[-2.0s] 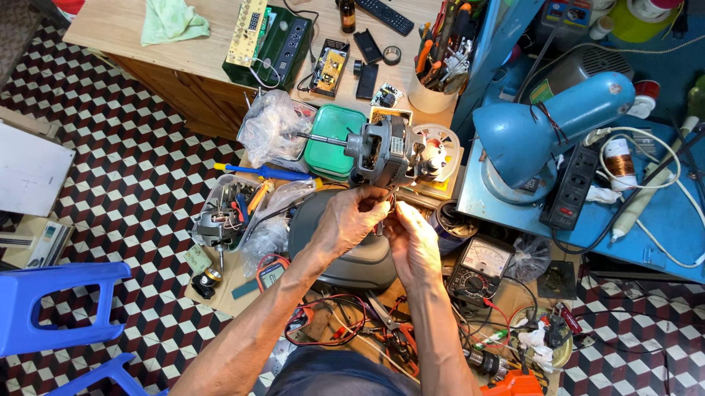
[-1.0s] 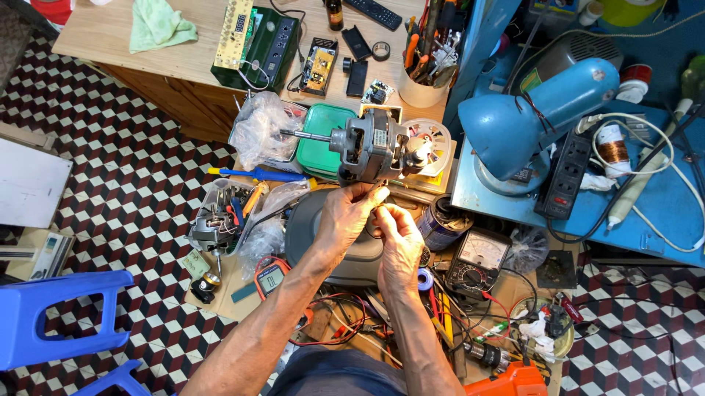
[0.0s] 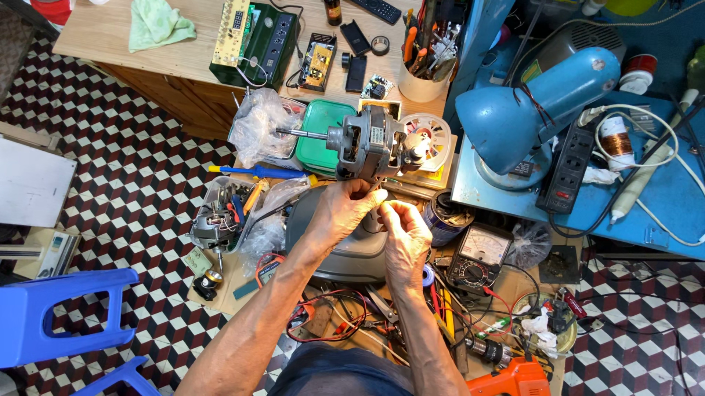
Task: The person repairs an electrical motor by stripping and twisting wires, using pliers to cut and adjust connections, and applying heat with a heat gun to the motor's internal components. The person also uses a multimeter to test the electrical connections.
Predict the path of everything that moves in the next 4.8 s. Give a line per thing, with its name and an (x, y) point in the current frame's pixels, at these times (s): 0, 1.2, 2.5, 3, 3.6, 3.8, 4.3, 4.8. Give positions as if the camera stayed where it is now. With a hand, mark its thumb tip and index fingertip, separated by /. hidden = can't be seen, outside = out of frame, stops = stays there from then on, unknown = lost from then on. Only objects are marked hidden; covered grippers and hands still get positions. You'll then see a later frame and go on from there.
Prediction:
left hand: (382, 194)/(377, 199) (370, 197)/(367, 191) (377, 186)/(379, 189) (378, 190)/(379, 194) (385, 191)/(381, 192) (384, 193)/(381, 190) (387, 193)/(379, 193) (383, 192)/(382, 182)

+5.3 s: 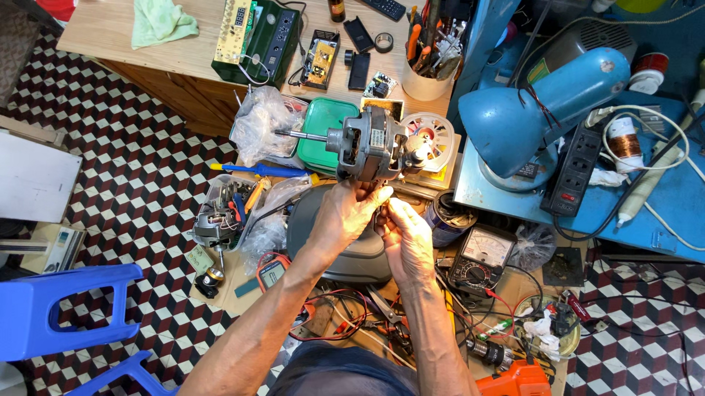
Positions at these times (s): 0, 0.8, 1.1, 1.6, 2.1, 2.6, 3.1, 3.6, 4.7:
grey electric fan motor: (368, 145) (370, 146) (370, 145) (371, 144) (373, 142) (370, 141) (369, 140) (367, 144) (383, 148)
thin motor lead wires: (383, 204) (384, 201) (384, 200) (386, 192) (386, 187) (385, 188) (386, 185) (386, 191) (378, 205)
left hand: (386, 192)/(378, 190) (385, 194)/(377, 195) (386, 194)/(379, 194) (384, 195)/(383, 197) (380, 191)/(371, 198) (381, 185)/(375, 188) (379, 187)/(371, 187) (378, 195)/(381, 197) (371, 214)/(388, 213)
right hand: (397, 206)/(390, 199) (396, 206)/(390, 199) (396, 207)/(391, 202) (393, 189)/(390, 183) (393, 186)/(389, 183) (385, 194)/(383, 189) (389, 195)/(392, 186) (391, 199)/(394, 192) (390, 194)/(390, 192)

